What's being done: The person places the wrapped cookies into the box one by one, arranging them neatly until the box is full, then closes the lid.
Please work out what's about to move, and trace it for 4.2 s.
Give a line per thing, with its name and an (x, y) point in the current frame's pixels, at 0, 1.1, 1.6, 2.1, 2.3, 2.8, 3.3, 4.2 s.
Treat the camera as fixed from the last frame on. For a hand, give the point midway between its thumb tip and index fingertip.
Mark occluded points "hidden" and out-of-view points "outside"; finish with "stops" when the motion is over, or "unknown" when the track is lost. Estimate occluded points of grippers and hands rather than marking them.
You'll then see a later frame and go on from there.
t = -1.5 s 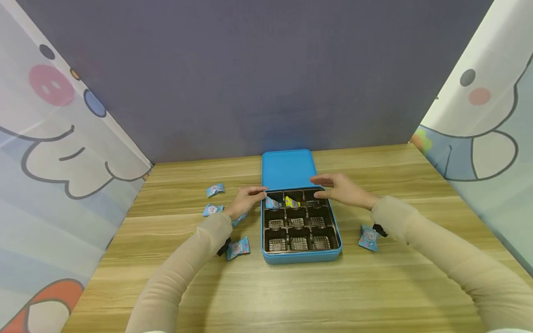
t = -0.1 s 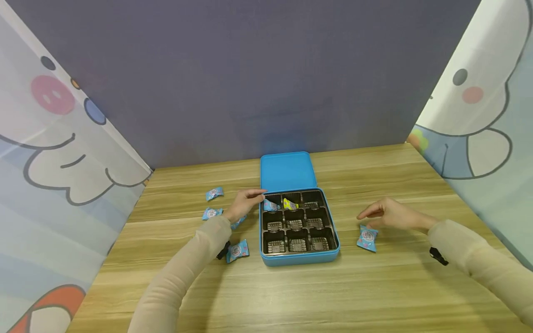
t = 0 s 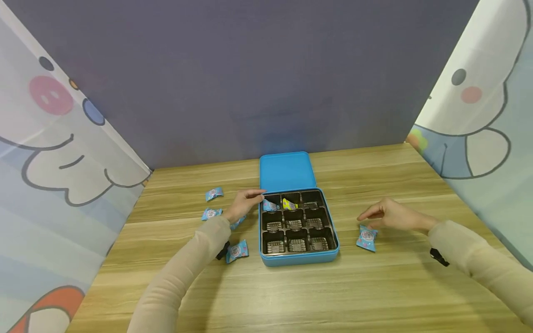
blue wrapped cookie: (366, 238) (366, 241) (364, 239) (358, 227) (356, 226) (360, 225) (357, 224) (356, 222)
right hand: (367, 228) (365, 242) (366, 240) (362, 229) (361, 228) (359, 225) stops

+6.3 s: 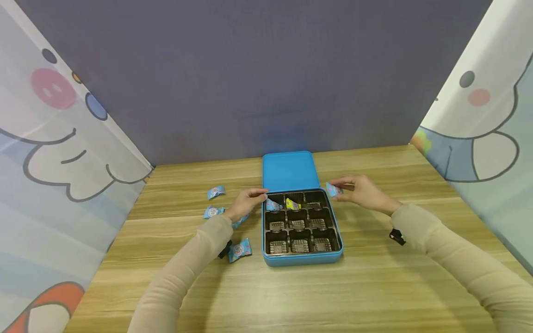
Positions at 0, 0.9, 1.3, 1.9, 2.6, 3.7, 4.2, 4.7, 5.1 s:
blue wrapped cookie: (334, 190) (316, 191) (312, 195) (313, 195) (313, 197) (308, 200) stops
right hand: (333, 193) (314, 194) (311, 198) (311, 198) (312, 201) (311, 202) (311, 200) (315, 194) (320, 193)

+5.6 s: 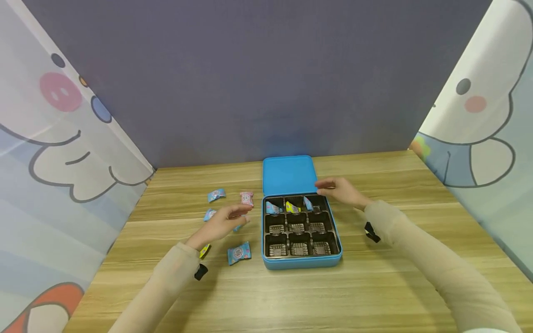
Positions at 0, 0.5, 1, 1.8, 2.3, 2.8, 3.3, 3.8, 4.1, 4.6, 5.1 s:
left hand: (248, 215) (244, 218) (231, 206) (210, 189) (213, 190) (214, 194) (215, 195) (216, 195) (216, 196) (218, 192) (224, 191)

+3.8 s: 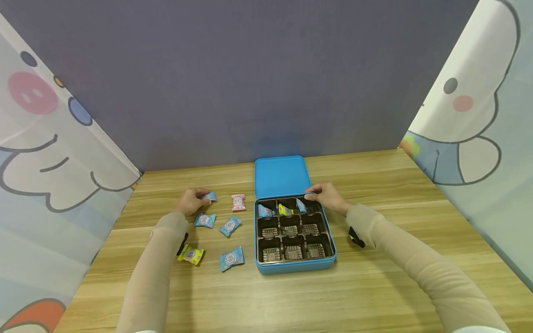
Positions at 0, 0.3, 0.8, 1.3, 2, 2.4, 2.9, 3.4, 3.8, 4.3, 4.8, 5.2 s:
blue wrapped cookie: (210, 198) (210, 198) (212, 195) (217, 194) (233, 198) (239, 203) (252, 209) (258, 215) (264, 222) (268, 226) (264, 227) (263, 227)
left hand: (207, 198) (207, 199) (208, 196) (215, 195) (232, 200) (240, 204) (252, 213) (258, 219) (265, 226) (271, 230) stops

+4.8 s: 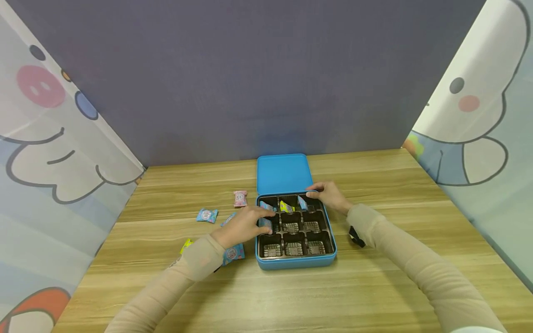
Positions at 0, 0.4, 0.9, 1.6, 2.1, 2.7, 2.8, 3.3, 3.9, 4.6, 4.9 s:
left hand: (273, 227) (272, 225) (271, 223) (262, 221) (243, 212) (216, 201) (214, 201) (202, 204) (204, 216) (209, 217) (209, 220)

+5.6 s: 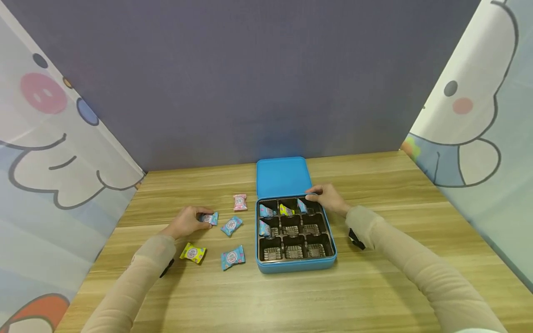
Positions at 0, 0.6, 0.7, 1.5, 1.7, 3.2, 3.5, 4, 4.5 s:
blue wrapped cookie: (209, 218) (210, 216) (209, 215) (214, 207) (215, 208) (243, 215) (247, 217) (253, 221) (266, 222)
left hand: (209, 222) (208, 220) (207, 218) (213, 211) (215, 211) (244, 220) (248, 221) (256, 225) (268, 226)

